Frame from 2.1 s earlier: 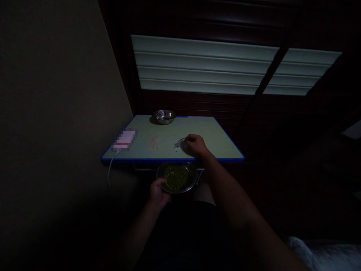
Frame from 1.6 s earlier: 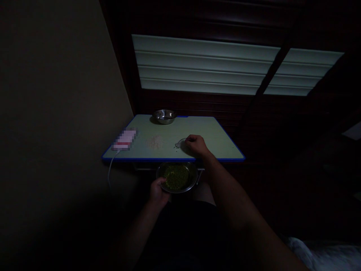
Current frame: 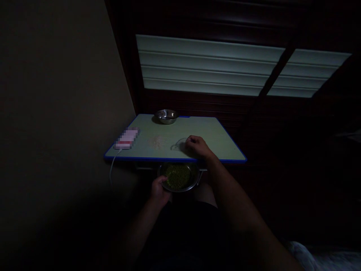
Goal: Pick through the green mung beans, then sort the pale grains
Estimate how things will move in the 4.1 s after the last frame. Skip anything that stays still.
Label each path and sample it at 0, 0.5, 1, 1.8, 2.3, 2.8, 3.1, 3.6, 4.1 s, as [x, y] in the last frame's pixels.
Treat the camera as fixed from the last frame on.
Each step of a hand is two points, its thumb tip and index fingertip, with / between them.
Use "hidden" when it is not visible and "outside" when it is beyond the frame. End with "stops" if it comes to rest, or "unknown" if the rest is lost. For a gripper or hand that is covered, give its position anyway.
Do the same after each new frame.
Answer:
clear plastic scraper: [179, 145] [181, 142] [181, 142] [183, 143] [183, 145] [182, 146] [180, 149] [178, 152] [180, 144]
right hand: [186, 144]/[187, 146] [187, 142]/[186, 142] [186, 143]/[185, 143] [188, 143]/[187, 144] [188, 144]/[188, 145] [186, 146]/[186, 149] [184, 149]/[186, 152] [183, 153]/[187, 155] [186, 143]/[186, 143]

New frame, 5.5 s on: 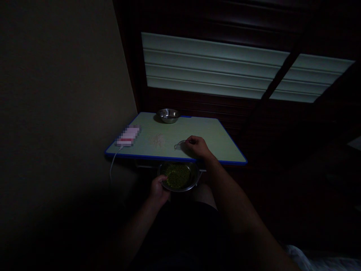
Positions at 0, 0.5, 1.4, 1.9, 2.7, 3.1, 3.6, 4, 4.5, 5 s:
steel bowl of green mung beans: [179, 175] [179, 176] [178, 176] [177, 175] [176, 175] [176, 175] [175, 175] [176, 174] [173, 174] [171, 175]
clear plastic scraper: [181, 145] [180, 144] [180, 146] [179, 143] [176, 148] [175, 150] [171, 153] [192, 143] [185, 142] [171, 139]
loose green mung beans: [176, 148] [175, 148] [175, 149] [172, 154] [172, 153] [171, 155] hidden hidden hidden hidden
right hand: [186, 143]/[186, 145] [185, 143]/[184, 144] [184, 144]/[183, 145] [185, 143]/[185, 142] [181, 149]/[180, 147] [180, 150]/[181, 151] [176, 154]/[178, 155] [195, 143]/[196, 145] [182, 143]/[187, 141] [170, 142]/[172, 139]

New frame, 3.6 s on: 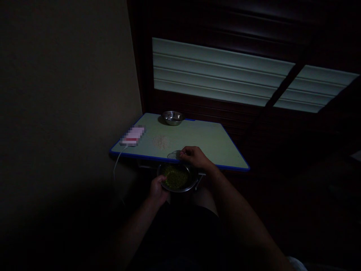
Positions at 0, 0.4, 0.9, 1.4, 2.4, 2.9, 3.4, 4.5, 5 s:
steel bowl of green mung beans: [178, 177] [178, 177] [176, 177] [173, 177] [172, 191] [186, 158] [196, 134] [199, 128] [199, 128]
clear plastic scraper: [175, 155] [195, 146] [188, 145] [174, 141] [201, 140] [218, 138] [225, 138] [209, 138] [208, 139]
left hand: [168, 177]/[169, 168] [167, 178]/[169, 168] [165, 177]/[167, 170] [164, 177]/[166, 169] [156, 186]/[160, 183] unknown
right hand: [180, 156]/[181, 158] [199, 147]/[199, 149] [186, 145]/[190, 144] [173, 144]/[176, 141] [203, 142]/[205, 142] [218, 140]/[221, 143] [224, 142]/[226, 145] [209, 140]/[212, 144] [208, 141]/[211, 145]

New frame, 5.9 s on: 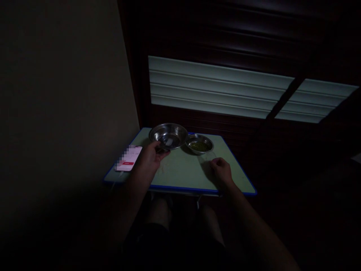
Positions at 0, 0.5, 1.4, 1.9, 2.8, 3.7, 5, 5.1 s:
shiny steel bowl with a label: [169, 137] [167, 183] [162, 211] [162, 205] [164, 201] stops
clear plastic scraper: [210, 157] [206, 158] [182, 158] [174, 151] [170, 162] [167, 174] [167, 177] [166, 177]
left hand: [160, 143]/[159, 140] [149, 194]/[150, 180] [151, 221]/[148, 207] [153, 212]/[149, 200] [155, 208]/[152, 197] [156, 208]/[153, 195] [156, 209]/[152, 192] [156, 209]/[152, 192]
right hand: [209, 161]/[212, 164] [209, 161]/[211, 163] [187, 159]/[187, 157] [179, 152]/[177, 148] [177, 163]/[175, 159] [174, 175]/[171, 170] [174, 179]/[173, 174] [174, 179]/[172, 174]

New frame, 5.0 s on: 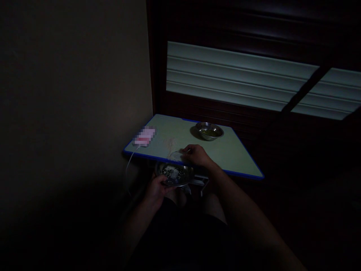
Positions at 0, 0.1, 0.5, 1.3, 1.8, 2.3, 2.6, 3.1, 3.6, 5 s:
clear plastic scraper: [178, 156] [177, 156] [178, 156] [177, 155] [185, 137] [179, 135] [179, 138] [179, 142] [180, 146] [176, 153]
right hand: [184, 158]/[183, 154] [184, 158]/[183, 154] [183, 158]/[183, 154] [184, 156]/[183, 153] [189, 138]/[190, 136] [185, 137]/[184, 134] [185, 140]/[184, 136] [185, 144]/[184, 141] [185, 148]/[184, 145] [183, 155]/[182, 151]

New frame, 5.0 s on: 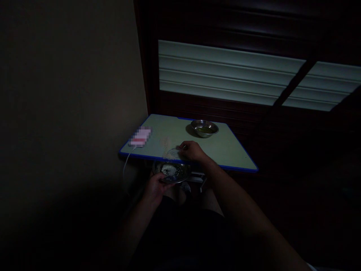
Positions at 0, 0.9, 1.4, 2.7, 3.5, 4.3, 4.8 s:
clear plastic scraper: [173, 152] [174, 154] [174, 153] [176, 155] [180, 138] [174, 136] [175, 138]
right hand: [180, 154]/[179, 149] [181, 154]/[180, 151] [181, 154]/[180, 151] [182, 158]/[182, 155] [186, 140]/[185, 138] [180, 138]/[178, 135] [181, 140]/[179, 136]

